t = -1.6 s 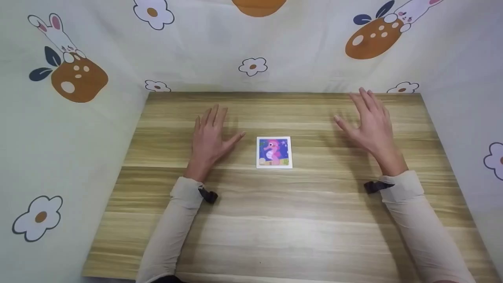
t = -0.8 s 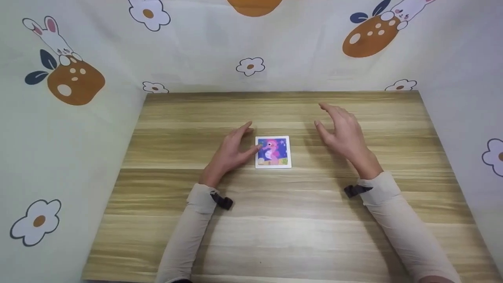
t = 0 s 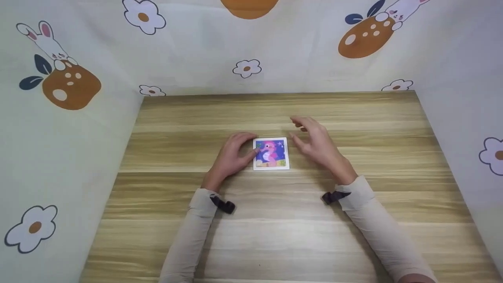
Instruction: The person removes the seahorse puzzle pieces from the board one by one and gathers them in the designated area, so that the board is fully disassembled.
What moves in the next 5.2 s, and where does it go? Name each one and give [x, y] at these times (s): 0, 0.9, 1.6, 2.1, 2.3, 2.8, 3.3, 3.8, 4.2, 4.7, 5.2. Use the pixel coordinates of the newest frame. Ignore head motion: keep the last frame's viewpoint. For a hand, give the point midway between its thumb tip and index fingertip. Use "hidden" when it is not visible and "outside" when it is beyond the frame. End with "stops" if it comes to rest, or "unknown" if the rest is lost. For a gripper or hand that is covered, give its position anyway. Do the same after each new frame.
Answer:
right hand: [288, 129] [263, 148] [262, 149] [258, 147] stops

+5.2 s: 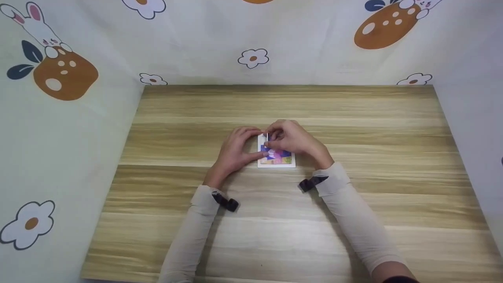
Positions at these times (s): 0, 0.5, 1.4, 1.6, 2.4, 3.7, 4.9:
blue puzzle piece with green seaweed: [269, 138] [270, 138] [267, 137] [268, 139] [267, 141] [268, 134] [297, 132]
right hand: [262, 143] [264, 144] [260, 143] [259, 143] [260, 145] [262, 138] [291, 137]

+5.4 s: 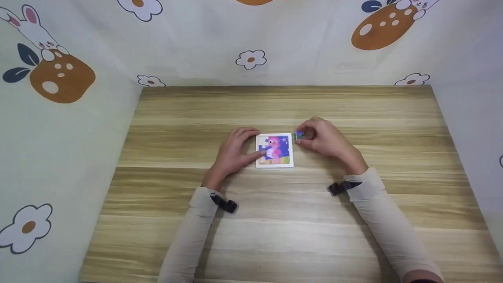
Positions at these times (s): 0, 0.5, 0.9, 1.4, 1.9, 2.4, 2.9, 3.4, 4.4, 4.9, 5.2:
right hand: [293, 140] [295, 142] [295, 142] [291, 138] [273, 145] [268, 145] stops

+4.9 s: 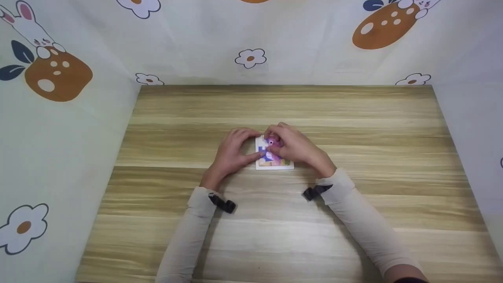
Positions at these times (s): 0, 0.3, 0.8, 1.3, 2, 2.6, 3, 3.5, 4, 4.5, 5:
pink seahorse head puzzle piece: [273, 142] [273, 142] [273, 140] [274, 138] [287, 134] [309, 134] [315, 135] [315, 139] [314, 139] [315, 137] hidden
right hand: [264, 147] [264, 145] [267, 143] [268, 142] [283, 141] [303, 140] [308, 140] [310, 141] [309, 142] [306, 138] [290, 143]

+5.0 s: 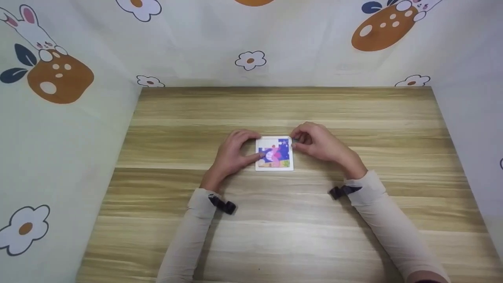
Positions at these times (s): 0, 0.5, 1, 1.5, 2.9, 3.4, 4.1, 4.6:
right hand: [289, 144] [281, 147] [281, 148] [275, 146] [276, 141] [279, 148] stops

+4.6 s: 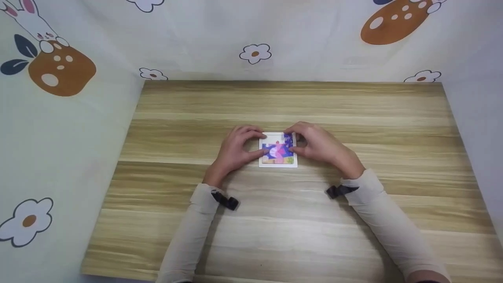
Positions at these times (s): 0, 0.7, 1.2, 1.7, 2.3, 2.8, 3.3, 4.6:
dark blue puzzle piece with stars: [288, 139] [288, 139] [291, 135] [315, 132] [336, 130] [336, 134] [335, 136] hidden
right hand: [284, 144] [282, 143] [285, 139] [310, 136] [331, 135] [331, 139] [329, 140] [306, 137]

